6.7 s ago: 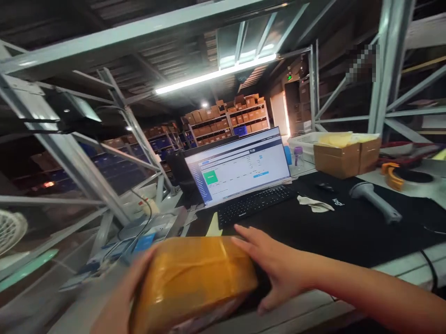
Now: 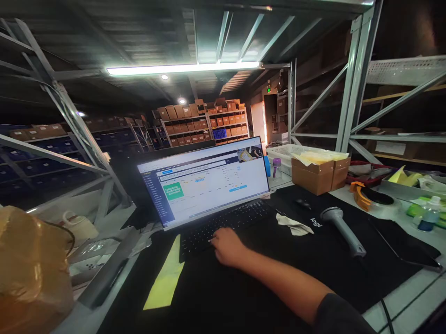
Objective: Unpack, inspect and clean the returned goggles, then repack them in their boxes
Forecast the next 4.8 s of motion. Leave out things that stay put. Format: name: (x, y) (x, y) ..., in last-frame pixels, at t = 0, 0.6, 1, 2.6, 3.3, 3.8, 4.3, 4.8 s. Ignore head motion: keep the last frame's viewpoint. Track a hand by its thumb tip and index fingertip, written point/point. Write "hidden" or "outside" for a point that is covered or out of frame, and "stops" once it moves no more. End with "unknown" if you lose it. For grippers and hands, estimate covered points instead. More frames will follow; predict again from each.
black utility knife: hidden hidden hidden (180, 286) (156, 315) (148, 327) (159, 324) (191, 286)
right hand: (216, 250)/(215, 245) (276, 212)/(280, 213) unknown

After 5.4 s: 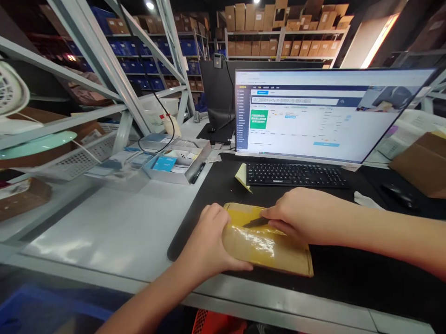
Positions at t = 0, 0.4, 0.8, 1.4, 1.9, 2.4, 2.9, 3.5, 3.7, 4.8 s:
yellow-taped cardboard box: (265, 241) (265, 239) (265, 242) (264, 237) (264, 238) (263, 252) (263, 243) (258, 245) (258, 246) (256, 230)
black utility knife: (258, 222) (274, 221) (302, 218) (347, 213) (266, 199) (269, 190) (302, 178) (324, 239) (318, 234) (317, 333)
left hand: (251, 270)/(229, 230) (252, 274)/(232, 236) (252, 278)/(229, 239) (251, 269)/(230, 234) (252, 258)/(229, 241) (225, 283)/(226, 266) (250, 230)/(253, 213) (278, 220)/(275, 208) (279, 221)/(275, 211) (238, 220)/(223, 201)
right hand: (274, 221)/(269, 223) (303, 225)/(283, 221) unknown

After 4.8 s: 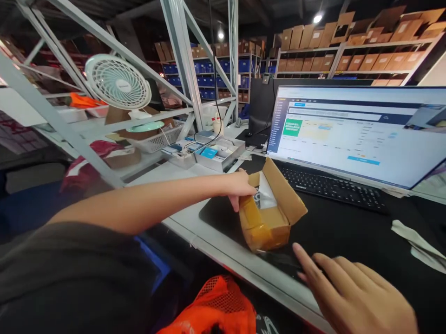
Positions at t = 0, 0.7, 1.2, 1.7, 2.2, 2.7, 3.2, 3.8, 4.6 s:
yellow-taped cardboard box: (268, 212) (273, 211) (263, 209) (268, 210) (262, 204) (270, 209) (269, 213) (277, 228) (267, 212)
black utility knife: (295, 270) (312, 224) (398, 246) hidden hidden hidden hidden hidden hidden
translucent printed plastic bag: (263, 193) (263, 193) (263, 193) (263, 193) (263, 193) (263, 193) (263, 193) (282, 201) (346, 227)
left hand: (255, 197)/(246, 184) (260, 189)/(253, 170) (236, 196)/(223, 174) (243, 199)/(256, 189) (248, 193)/(250, 164) (249, 198)/(248, 172) (254, 198)/(246, 182) (254, 202)/(248, 178) (247, 218)/(250, 207)
right hand: (312, 271)/(300, 242) (324, 238)/(320, 224) (395, 231)/(384, 241) unknown

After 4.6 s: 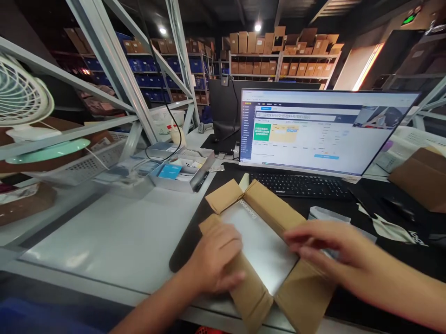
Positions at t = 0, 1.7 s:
yellow-taped cardboard box: (265, 252) (253, 266)
left hand: (243, 274)/(241, 248) (221, 249)/(230, 228)
right hand: (302, 247)/(288, 233) (258, 271)/(264, 214)

